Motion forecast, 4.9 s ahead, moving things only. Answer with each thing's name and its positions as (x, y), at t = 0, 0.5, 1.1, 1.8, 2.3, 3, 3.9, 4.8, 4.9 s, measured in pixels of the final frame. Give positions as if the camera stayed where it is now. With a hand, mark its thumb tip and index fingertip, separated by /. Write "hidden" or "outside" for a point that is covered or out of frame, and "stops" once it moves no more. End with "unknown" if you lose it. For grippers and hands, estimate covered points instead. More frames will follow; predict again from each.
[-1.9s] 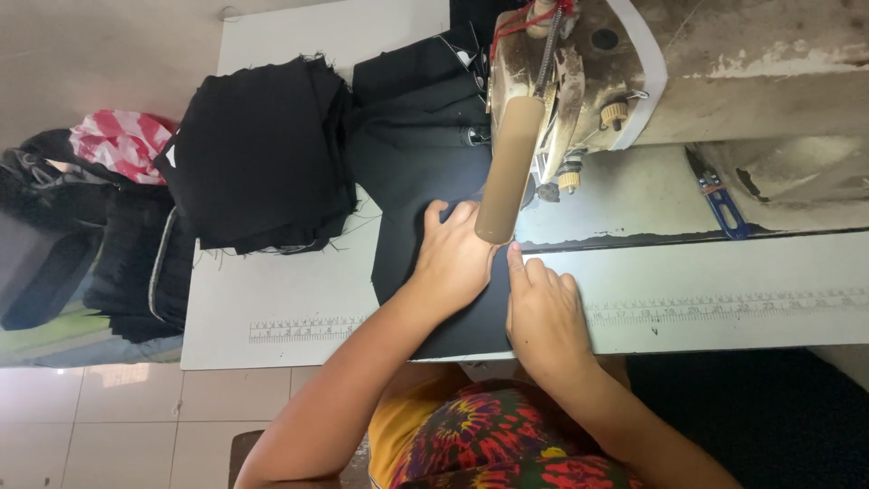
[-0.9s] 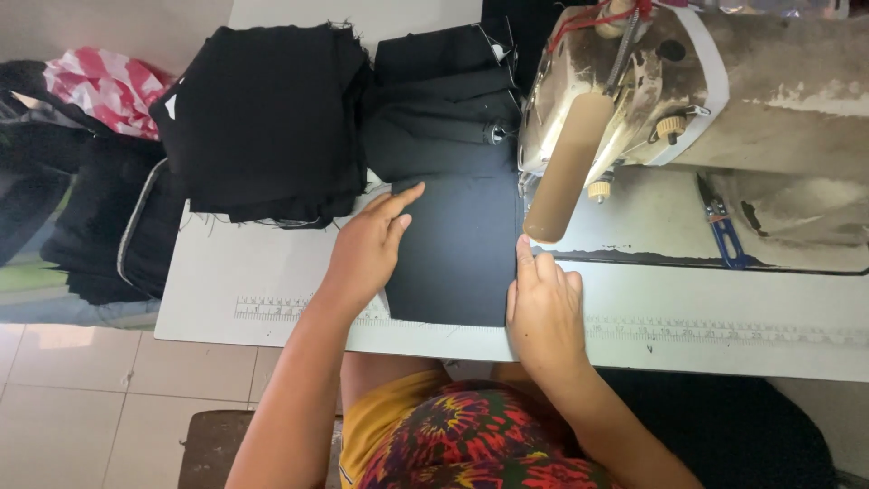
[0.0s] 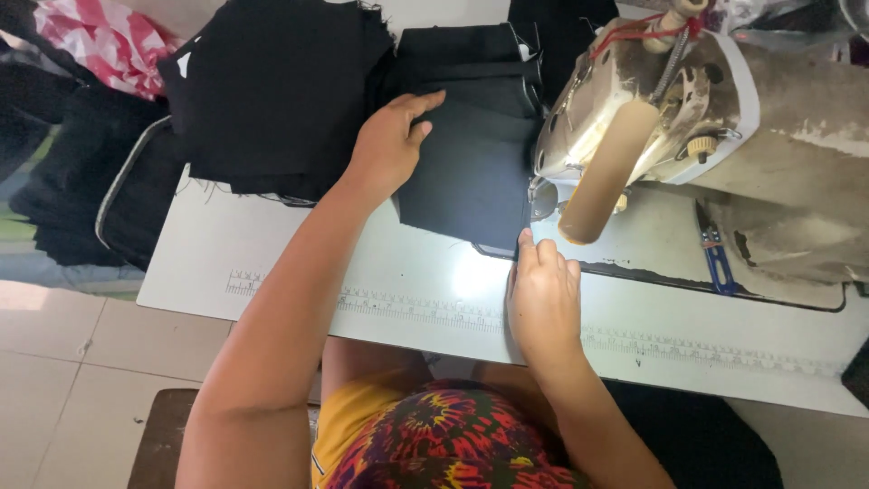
black fabric pocket piece: (466, 177) (468, 136) (451, 143) (467, 142) (479, 101) stops
black fabric pocket piece: (272, 88) (272, 88) (272, 88) (272, 88) (278, 86) (439, 274) (431, 279) (442, 286) (443, 284)
left hand: (426, 124)/(442, 95) (419, 88)/(441, 52) (323, 173)/(328, 144) (503, 122)/(503, 109) (330, 119)/(331, 89) (493, 266)/(489, 261) (500, 211)/(495, 190) (505, 219)/(501, 213) (508, 215)/(502, 216)
right hand: (526, 265)/(526, 235) (536, 250)/(528, 207) (515, 259)/(517, 223) (496, 263)/(488, 247) (488, 261)/(480, 241) (506, 293)/(516, 267) (504, 305)/(504, 266) (513, 287)/(518, 253) (514, 285)/(520, 253)

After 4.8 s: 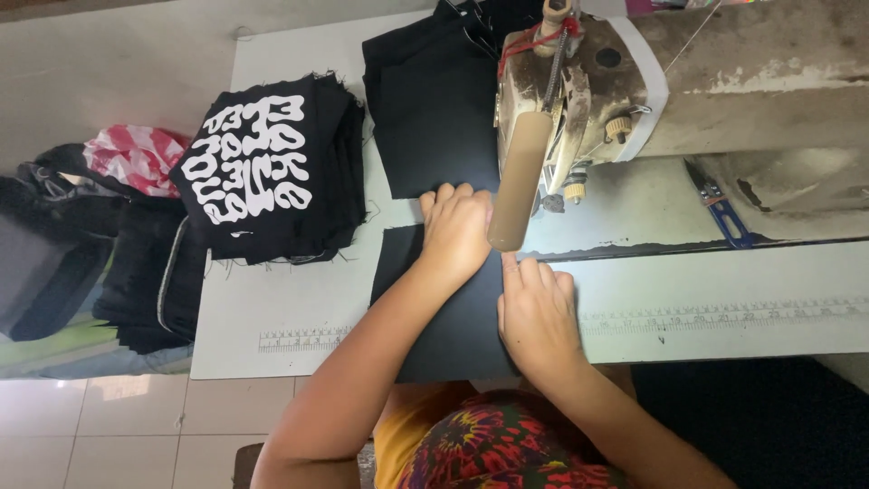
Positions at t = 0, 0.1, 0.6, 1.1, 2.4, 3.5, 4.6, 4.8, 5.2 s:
black fabric pocket piece: (445, 302) (446, 300) (447, 282) (449, 275) (439, 184) (427, 142) stops
black fabric pocket piece: (258, 166) (258, 166) (258, 166) (258, 166) (258, 166) (258, 166) (446, 327) (455, 305) (448, 305)
left hand: (489, 225)/(483, 221) (492, 221)/(486, 223) (493, 198)/(485, 209) (443, 250)/(424, 214) (394, 169)/(406, 144) (292, 222)/(289, 200) (442, 234)/(448, 238) (500, 233)/(498, 203) (508, 235)/(491, 201)
right hand: (508, 289)/(506, 255) (510, 286)/(508, 254) (519, 272)/(513, 264) (520, 269)/(513, 264) (517, 263)/(512, 258) (515, 261)/(509, 221) (474, 315)/(469, 277) (511, 288)/(522, 252) (518, 292)/(516, 258)

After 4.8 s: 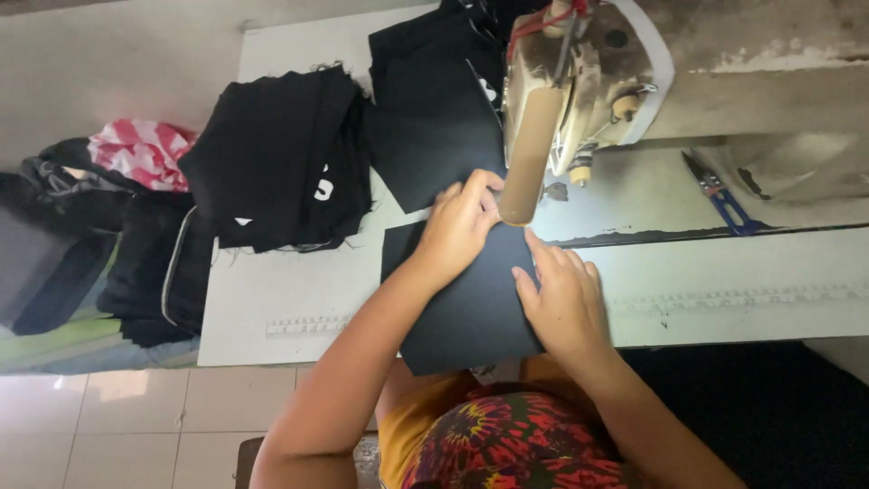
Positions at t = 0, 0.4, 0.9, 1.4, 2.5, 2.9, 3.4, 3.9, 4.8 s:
black fabric pocket piece: (459, 292) (452, 292) (450, 290) (447, 274) (452, 259) (454, 233) (450, 196) (445, 159) (441, 155)
left hand: (504, 218)/(502, 188) (511, 220)/(495, 187) (492, 212)/(487, 206) (499, 232)/(508, 230) (403, 247)/(389, 249) (397, 220)/(411, 190) (393, 173)/(402, 148) (384, 134)/(395, 98) (290, 199)/(275, 178)
right hand: (515, 272)/(526, 237) (521, 276)/(520, 243) (524, 283)/(516, 246) (521, 277)/(516, 243) (521, 263)/(517, 228) (522, 261)/(517, 225) (520, 255)/(515, 223) (536, 244)/(514, 205) (518, 242)/(509, 207)

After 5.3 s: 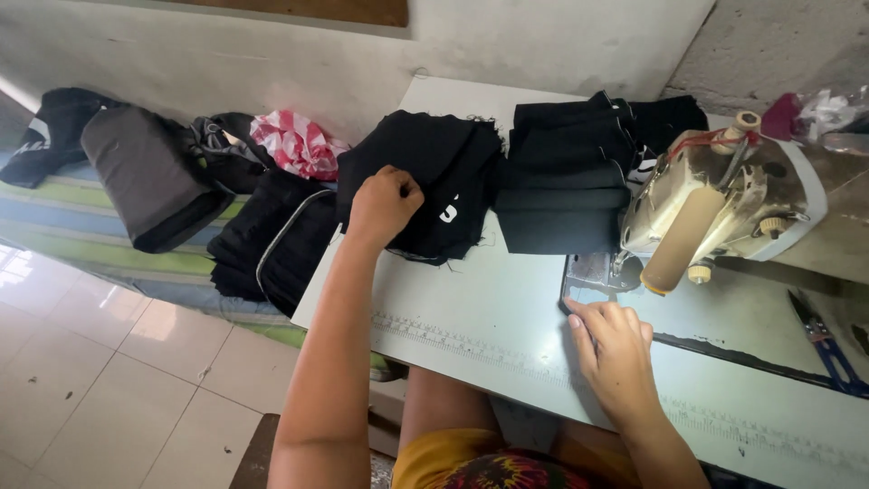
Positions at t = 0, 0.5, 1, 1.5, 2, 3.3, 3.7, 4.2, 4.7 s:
black fabric pocket piece: (401, 163) (391, 158) (539, 347) (542, 351) (536, 353) (539, 316) (545, 314) (551, 283) (556, 255)
left hand: (413, 188)/(414, 195) (404, 181)/(396, 184) (584, 317)/(583, 322) (614, 297)/(607, 272) (595, 292)/(599, 276) (599, 293)/(609, 285) (508, 293)/(494, 291) (510, 267)/(527, 244) (515, 228)/(531, 207)
right hand: (576, 323)/(565, 305) (568, 330)/(557, 316) (595, 343)/(604, 318) (619, 353)/(619, 323) (616, 361)/(615, 327) (610, 342)/(613, 314) (613, 339)/(618, 306) (611, 334)/(617, 303) (612, 332)/(616, 303)

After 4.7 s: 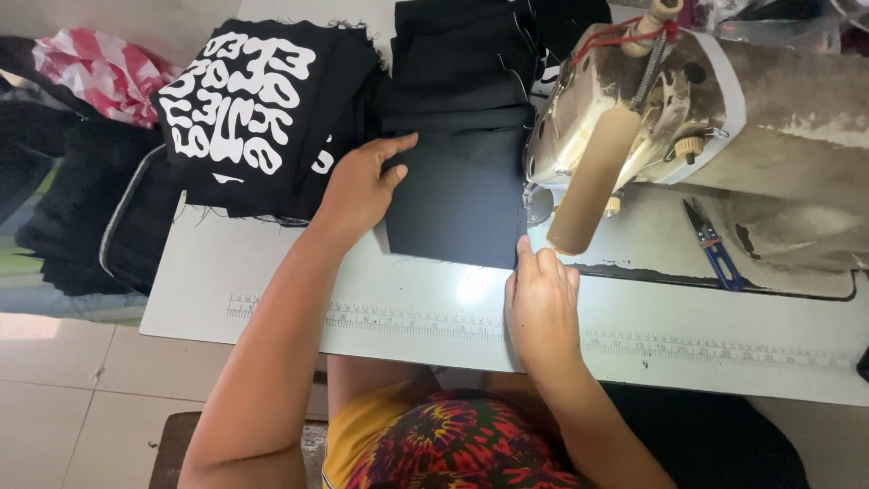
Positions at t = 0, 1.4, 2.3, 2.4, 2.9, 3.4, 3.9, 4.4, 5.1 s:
black fabric pocket piece: (455, 194) (453, 157) stops
black fabric pocket piece: (244, 106) (225, 108) (359, 386) (427, 312) (444, 300) (442, 299) (444, 289) (448, 273) (464, 270)
left hand: (401, 168)/(417, 140) (285, 180)/(272, 159) (419, 290)/(439, 288) (484, 252)/(492, 238) (510, 231)/(504, 201) (478, 218)/(493, 213) (511, 251)/(518, 249) (511, 235)/(523, 218) (419, 239)/(433, 198)
right hand: (521, 272)/(523, 241) (521, 263)/(519, 227) (441, 372)/(453, 277) (488, 312)/(486, 277) (519, 300)/(517, 263) (517, 302)/(518, 261) (517, 299)/(517, 261) (525, 282)/(522, 260) (529, 279)/(528, 282)

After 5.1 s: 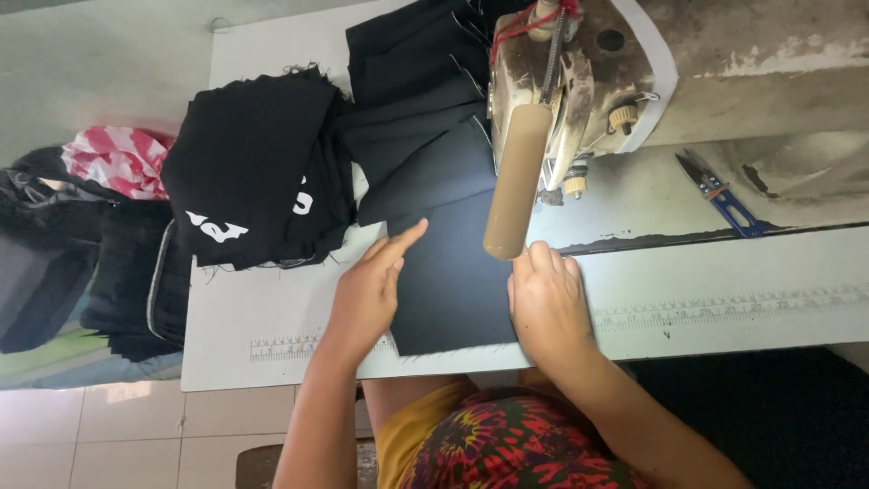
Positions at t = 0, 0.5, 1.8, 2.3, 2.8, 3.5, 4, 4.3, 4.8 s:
black fabric pocket piece: (451, 278) (437, 236) (414, 170) stops
black fabric pocket piece: (244, 163) (244, 163) (244, 163) (235, 168) (439, 311) (448, 304) (441, 305) (440, 310) (442, 286)
left hand: (395, 261)/(401, 218) (386, 222)/(386, 169) (302, 155)/(292, 109) (256, 213)/(256, 197) (478, 299)/(486, 295) (493, 227)/(489, 206) (489, 233)/(490, 212) (493, 259)/(496, 254) (489, 237)/(503, 221)
right hand: (519, 274)/(519, 276) (517, 274)/(511, 263) (517, 258)/(506, 218) (508, 265)/(501, 230) (507, 298)/(505, 265) (519, 295)/(522, 256) (514, 303)/(507, 267) (515, 313)/(509, 275) (513, 286)/(511, 263)

